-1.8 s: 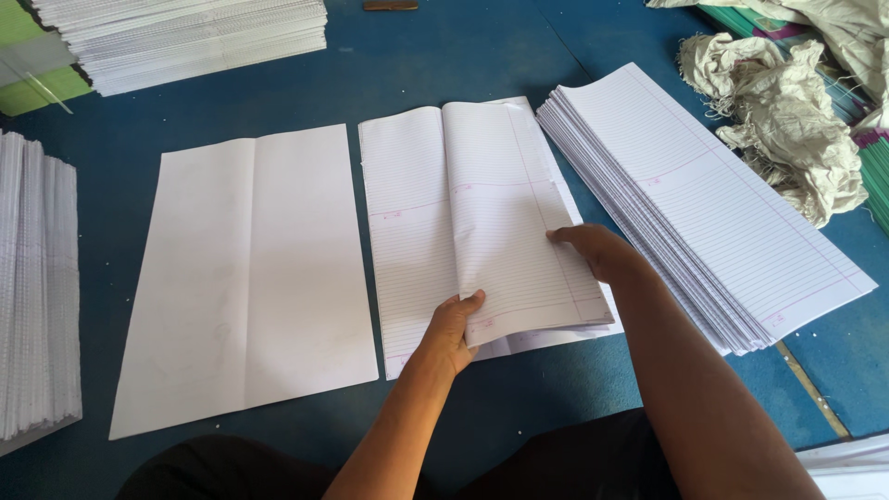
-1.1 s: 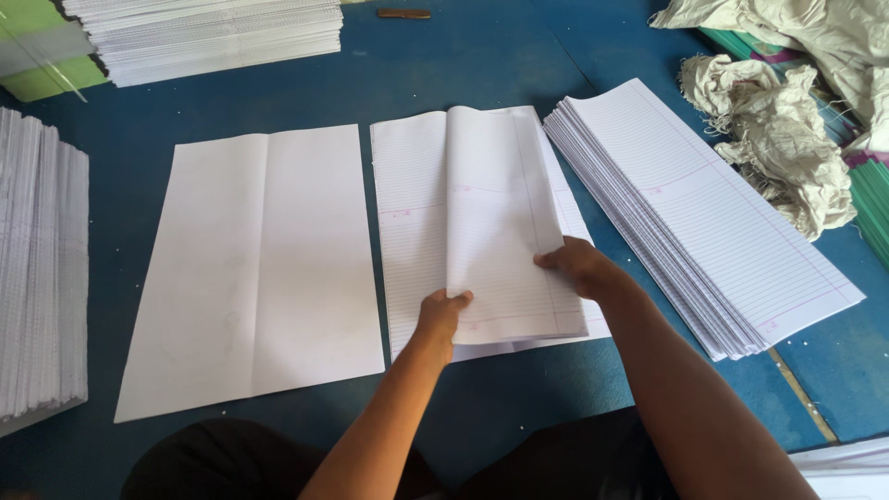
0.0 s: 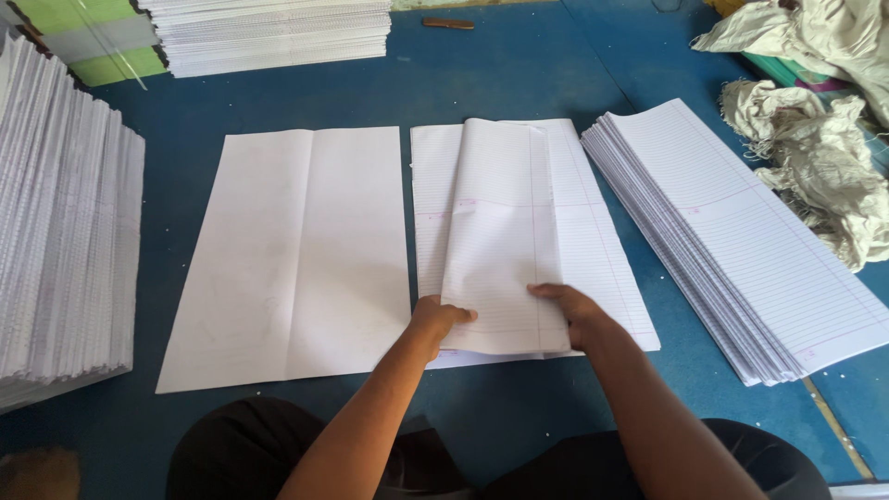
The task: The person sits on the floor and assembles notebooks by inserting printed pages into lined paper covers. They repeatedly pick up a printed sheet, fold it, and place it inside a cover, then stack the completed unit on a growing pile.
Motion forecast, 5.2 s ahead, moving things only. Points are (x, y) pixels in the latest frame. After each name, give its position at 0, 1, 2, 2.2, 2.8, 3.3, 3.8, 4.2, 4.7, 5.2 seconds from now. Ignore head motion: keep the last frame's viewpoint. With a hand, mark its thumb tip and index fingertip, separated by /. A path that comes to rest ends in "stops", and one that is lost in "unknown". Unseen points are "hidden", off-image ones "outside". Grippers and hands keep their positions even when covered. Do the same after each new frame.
folded bundle of lined paper: (506, 236) (497, 239) (497, 240) (496, 239) (497, 240) (496, 240) (496, 240) (475, 225) (398, 231) (359, 241)
left hand: (475, 315)/(464, 308) (422, 296)/(413, 300) (241, 331)/(177, 324) (241, 331)/(179, 325) (210, 328)/(194, 331) (222, 312)/(197, 308) (233, 284)/(225, 295) (235, 270)/(239, 281) (245, 266)/(247, 274) (250, 261)/(255, 264)
right hand: (530, 292)/(535, 298) (523, 300)/(535, 290) (524, 303)/(537, 296) (524, 302)/(537, 294) (523, 302)/(537, 293) (523, 300)/(534, 292) (523, 299)/(536, 288) (506, 282)/(519, 271) (432, 289)/(439, 274) (394, 296)/(402, 282)

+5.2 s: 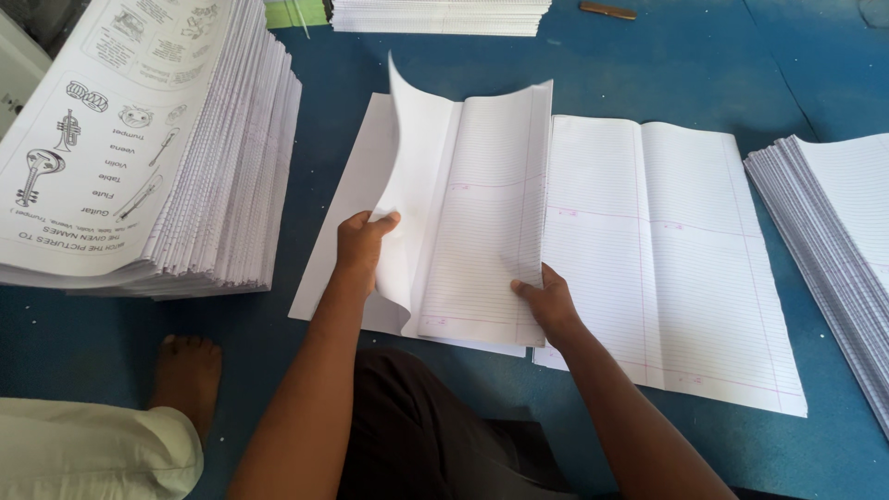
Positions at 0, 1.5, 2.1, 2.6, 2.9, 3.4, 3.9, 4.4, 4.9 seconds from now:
folded bundle of lined paper: (490, 219) (510, 260) (516, 262) hidden hidden hidden hidden hidden hidden
white sheet with printed pictures: (431, 215) (481, 209) (482, 212) (484, 218) (483, 218) (479, 218) (492, 214) (487, 209) (494, 213)
left hand: (397, 217)/(396, 220) (495, 263)/(479, 270) (503, 273)/(486, 279) (508, 257)/(498, 276) (500, 247)/(496, 268) (418, 251)/(415, 254) (442, 246)/(444, 252) (449, 233)/(451, 237) (450, 245)/(454, 250)
right hand: (514, 282)/(521, 270) (497, 288)/(506, 283) (497, 290)/(507, 283) (514, 273)/(504, 284) (505, 278)/(504, 287) (507, 283)/(505, 285) (527, 272)/(521, 282) (524, 262)/(520, 273) (534, 249)/(528, 260)

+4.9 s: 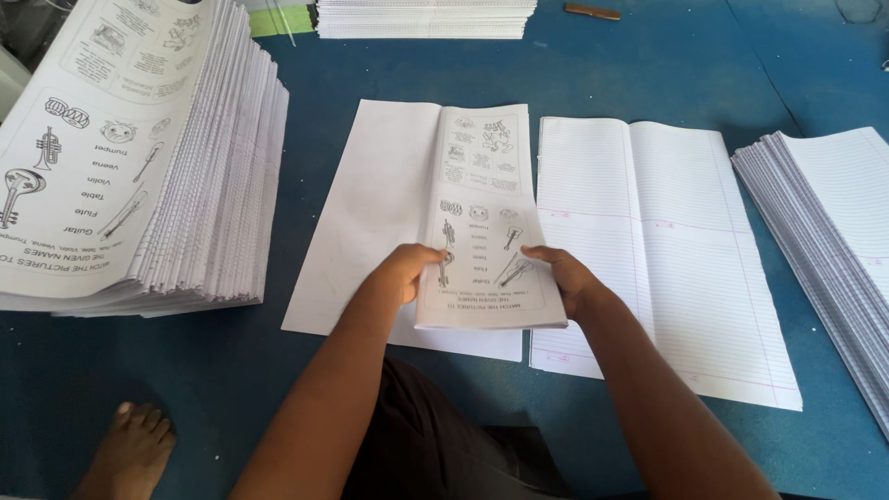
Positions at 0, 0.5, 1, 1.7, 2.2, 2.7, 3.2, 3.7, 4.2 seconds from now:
white sheet with printed pictures: (486, 217) (503, 205) (556, 145) (569, 136) (596, 111) (589, 106) (606, 109) (587, 108) (592, 107)
left hand: (444, 251)/(447, 255) (463, 254)/(462, 255) (490, 209)/(498, 209) (499, 223)/(508, 210) (507, 225)/(516, 212) (498, 220)/(510, 212) (505, 222)/(517, 214) (501, 225)/(508, 214) (496, 228)/(502, 217)
right hand: (528, 253)/(522, 263) (543, 255)/(541, 246) (593, 248)/(584, 235) (601, 244)/(600, 220) (618, 227)/(613, 211) (602, 225)/(598, 208) (596, 231)/(610, 205) (597, 228)/(600, 214) (589, 235)/(590, 221)

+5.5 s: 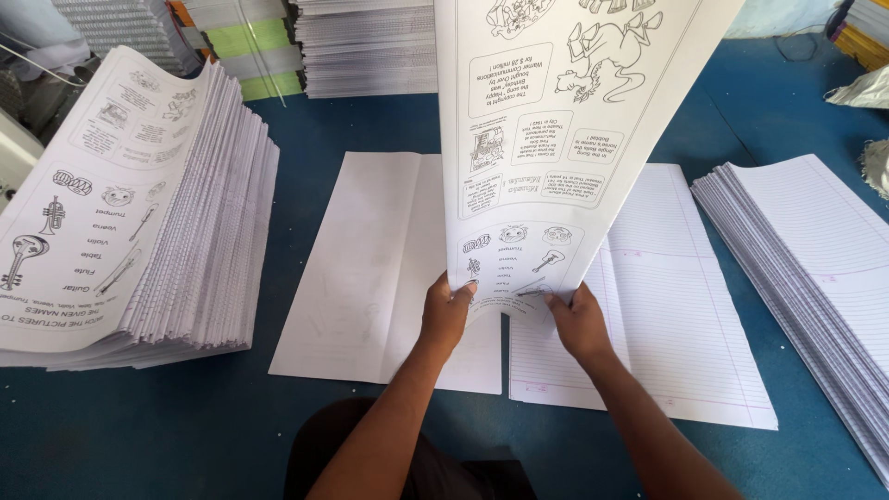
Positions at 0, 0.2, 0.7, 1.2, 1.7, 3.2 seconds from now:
white sheet with printed pictures: (547, 153) (548, 150) (515, 154) (418, 150) (247, 132) (103, 202)
left hand: (472, 284)/(477, 269) (472, 285)/(477, 275) (456, 267)/(455, 254) (367, 228)/(367, 214) (197, 199)/(203, 185) (59, 245)/(50, 234)
right hand: (548, 294)/(553, 282) (548, 296)/(551, 284) (543, 282)/(553, 286) (457, 258)/(461, 250) (300, 223)/(310, 210) (127, 291)/(172, 241)

